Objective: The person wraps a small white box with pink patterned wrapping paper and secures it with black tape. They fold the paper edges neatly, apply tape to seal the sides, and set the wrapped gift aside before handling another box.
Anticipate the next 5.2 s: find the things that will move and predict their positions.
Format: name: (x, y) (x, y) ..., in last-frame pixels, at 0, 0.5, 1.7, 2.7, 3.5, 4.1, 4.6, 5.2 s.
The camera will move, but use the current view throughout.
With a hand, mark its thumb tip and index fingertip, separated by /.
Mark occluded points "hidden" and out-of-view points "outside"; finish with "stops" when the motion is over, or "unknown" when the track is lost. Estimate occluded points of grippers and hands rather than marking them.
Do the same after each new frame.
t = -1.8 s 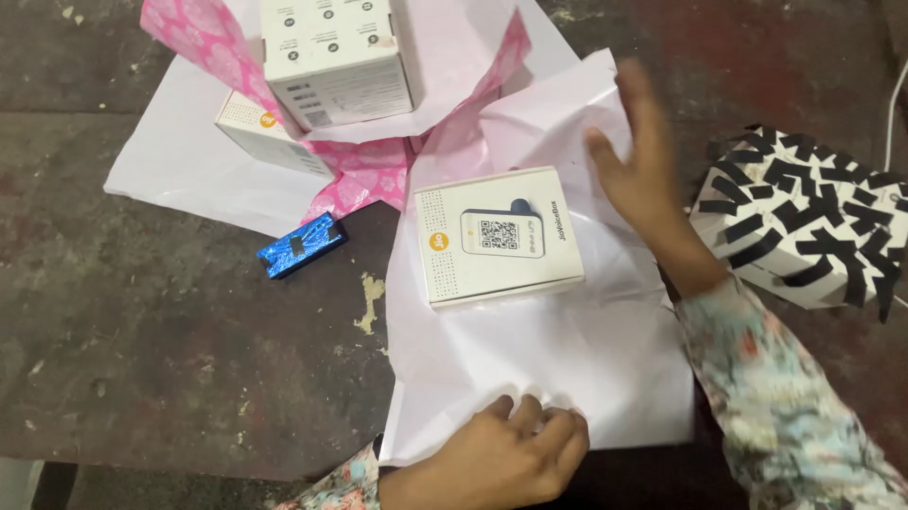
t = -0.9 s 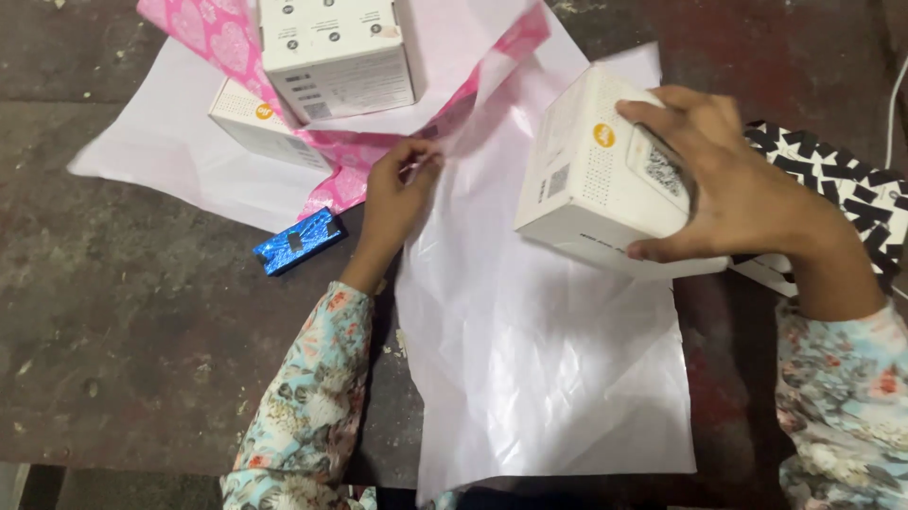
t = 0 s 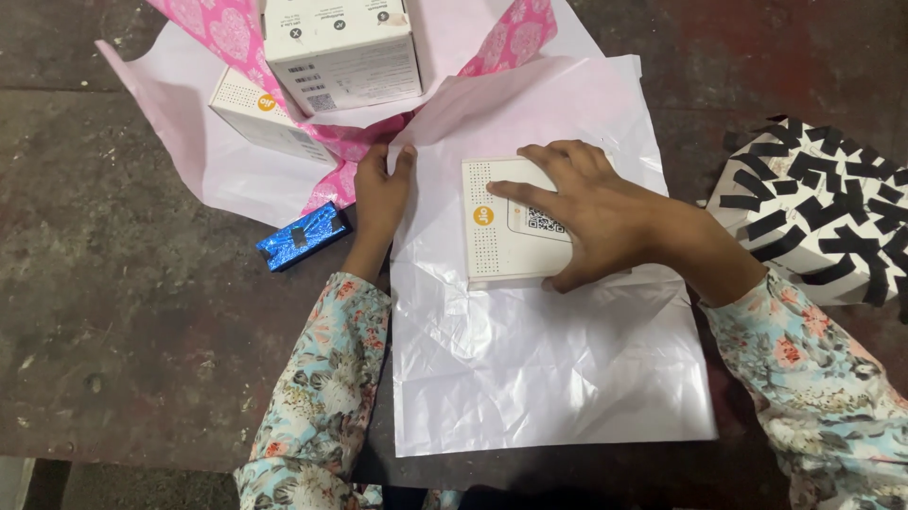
small white box with QR code: (536, 222) (534, 227) (562, 190) (562, 190) (562, 190) (562, 190) (562, 190) hidden
pink heart-patterned wrapping paper sheet: (543, 276) (528, 268) (566, 250) (553, 226) (558, 226) (560, 231) (563, 226) (551, 223)
left hand: (410, 147)/(403, 162) (415, 151)/(396, 142) (514, 258)/(502, 245) (477, 236)/(445, 223) (527, 142)/(525, 96) (480, 136)/(486, 135) (517, 210)/(533, 175) (517, 245)/(530, 215)
right hand: (563, 287)/(489, 186) (552, 301)/(494, 198) (708, 264)/(716, 234) (521, 279)/(528, 219) (512, 307)/(517, 218) (523, 310)/(520, 223) (521, 307)/(530, 225) (522, 310)/(531, 233)

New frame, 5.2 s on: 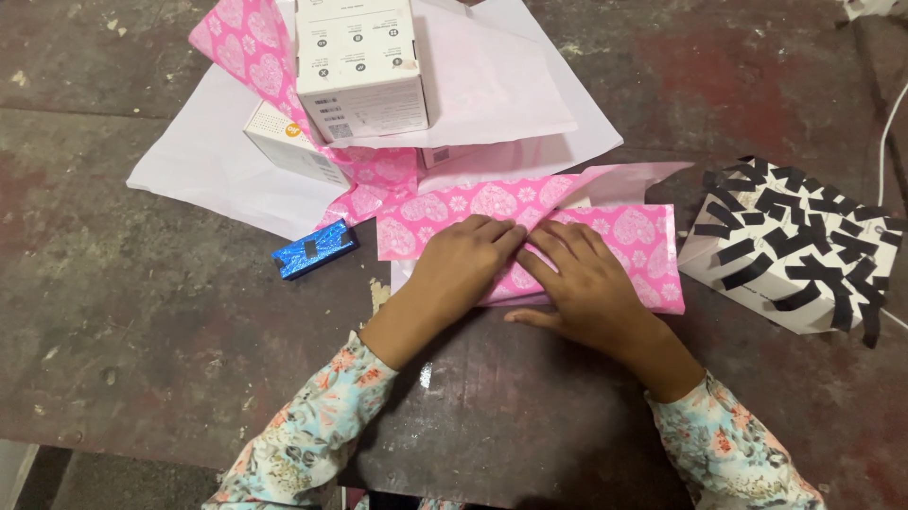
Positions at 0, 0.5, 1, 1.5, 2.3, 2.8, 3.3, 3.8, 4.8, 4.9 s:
left hand: (504, 258)/(517, 230) (497, 259)/(508, 239) (493, 260)/(508, 241) (408, 207)/(403, 189) (413, 227)/(425, 225) (402, 222)/(429, 226) (402, 210)/(384, 162) (533, 300)/(535, 227) (513, 279)/(532, 238) (511, 279)/(532, 239)
right hand: (508, 319)/(517, 246) (582, 238)/(579, 211) (666, 245)/(661, 240) (501, 305)/(528, 232) (499, 307)/(523, 233) (499, 308)/(521, 233) (500, 307)/(521, 233) (516, 305)/(527, 247) (560, 301)/(571, 235) (575, 299)/(576, 240)

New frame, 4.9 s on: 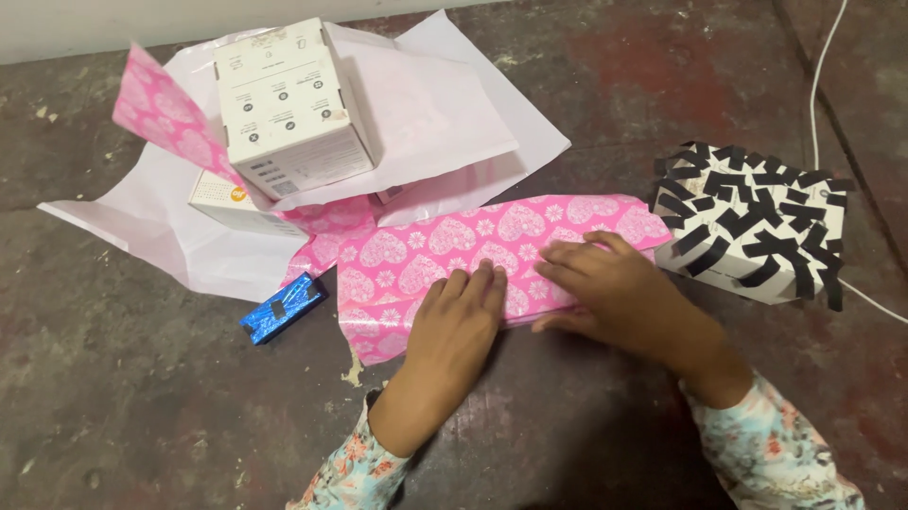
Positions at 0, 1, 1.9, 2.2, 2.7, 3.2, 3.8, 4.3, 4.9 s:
strip of black tape: hidden hidden hidden hidden (501, 389) (492, 389) (499, 409) (574, 285) (500, 276)
left hand: (482, 311)/(495, 267) (502, 301)/(495, 253) (489, 264)/(482, 255) (490, 263)/(481, 255) (484, 267)/(478, 255) (491, 292)/(494, 282) (489, 293)/(493, 282) (497, 325)/(491, 303) (493, 324)/(491, 305)
right hand: (547, 321)/(538, 262) (689, 248)/(701, 222) (688, 254)/(703, 220) (699, 234)/(706, 227) (513, 380)/(497, 291) (503, 384)/(512, 281) (512, 403)/(510, 292) (552, 291)/(551, 273) (529, 294)/(511, 276)

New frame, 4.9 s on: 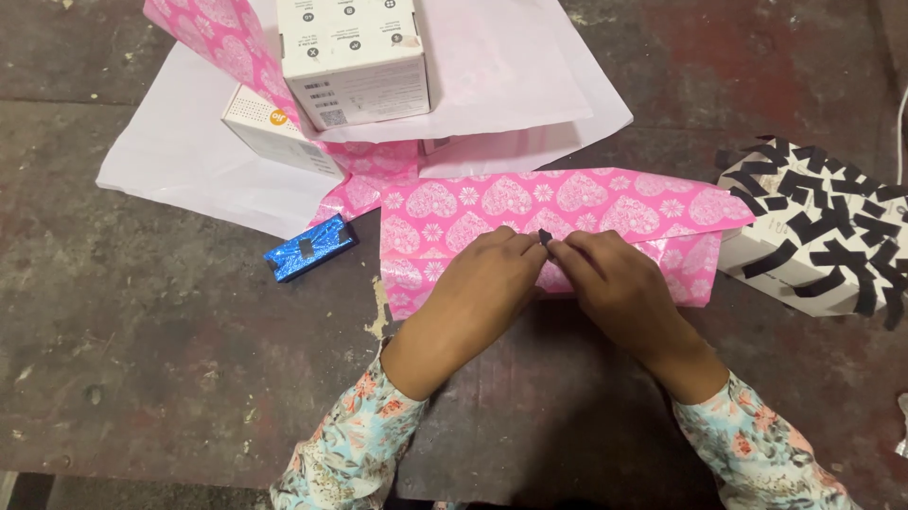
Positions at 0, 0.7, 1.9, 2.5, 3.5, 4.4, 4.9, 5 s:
small white box with QR code: hidden hidden hidden hidden (548, 185) (561, 163) (571, 172) (567, 176)
pink heart-patterned wrapping paper sheet: (550, 238) (553, 235) (571, 233) (628, 150) (555, 214) (566, 199) (569, 204) (570, 207)
strip of black tape: (546, 241) (550, 249) (550, 247) (596, 239) hidden hidden hidden hidden
left hand: (535, 289)/(536, 270) (531, 283)/(544, 252) (558, 209)/(545, 160) (548, 242)/(494, 177) (572, 279)/(565, 261) (555, 217)/(549, 204) (574, 232)/(558, 166) (568, 221)/(553, 195)
right hand: (573, 263)/(559, 242) (573, 278)/(554, 254) (574, 337)/(548, 315) (582, 291)/(604, 237) (586, 199)/(565, 136) (599, 166)/(622, 145) (653, 190)/(672, 166) (653, 190)/(672, 161)

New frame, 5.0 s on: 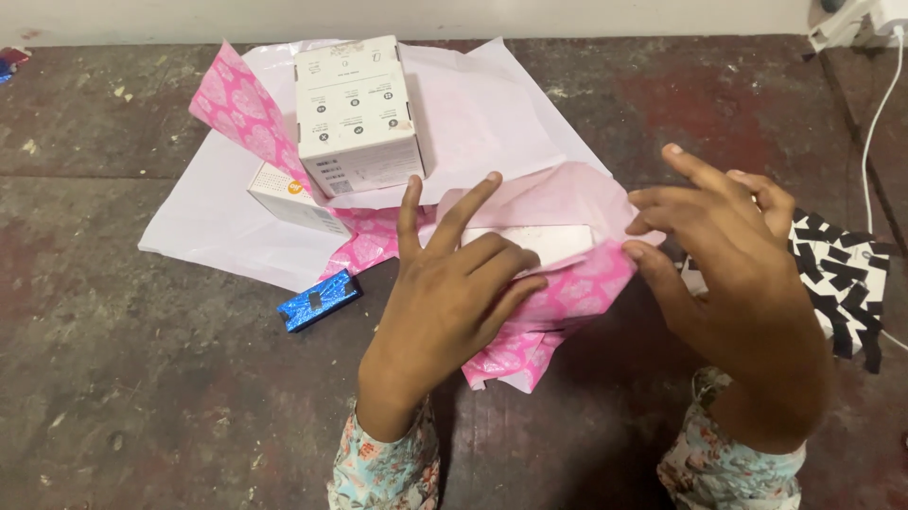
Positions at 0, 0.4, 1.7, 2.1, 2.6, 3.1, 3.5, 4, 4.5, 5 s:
left hand: (544, 285)/(529, 262) (544, 291)/(527, 276) (514, 255)/(500, 207) (490, 234)/(459, 217) (461, 228)/(440, 150) (470, 224)/(441, 150) (477, 224)/(441, 152) (475, 218)/(444, 150) (477, 231)/(445, 159) (465, 209)/(454, 152)
right hand: (620, 256)/(635, 230) (573, 306)/(595, 264) (490, 343)/(497, 294) (481, 347)/(494, 283) (471, 347)/(484, 267) (464, 345)/(485, 252) (463, 329)/(489, 261) (457, 355)/(488, 262) (452, 330)/(490, 255) (458, 345)/(495, 281)

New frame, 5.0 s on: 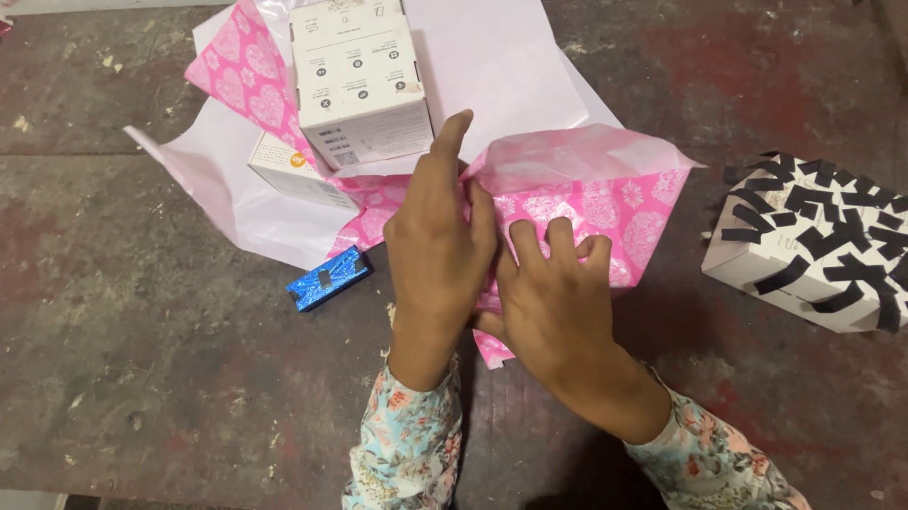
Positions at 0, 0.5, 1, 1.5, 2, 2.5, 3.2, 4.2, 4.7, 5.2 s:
pink heart-patterned wrapping paper sheet: (565, 227) (571, 224) (561, 213) (562, 215) (553, 215) (552, 214) (554, 228) (548, 235) (542, 233) (541, 223)
left hand: (475, 176)/(462, 112) (587, 305)/(594, 255) (587, 268)/(569, 230) (561, 286)/(564, 237) (561, 274)/(563, 242) (559, 267)/(565, 237) (577, 266)/(574, 212) (569, 255)/(568, 194) (564, 247)/(560, 192) (561, 255)/(567, 203)
right hand: (469, 320)/(508, 254) (498, 291)/(494, 221) (528, 369)/(531, 309) (562, 375)/(587, 248) (562, 330)/(593, 202) (568, 321)/(595, 197) (568, 335)/(585, 212) (570, 154)/(601, 36) (591, 170)/(624, 86) (591, 262)/(635, 244)

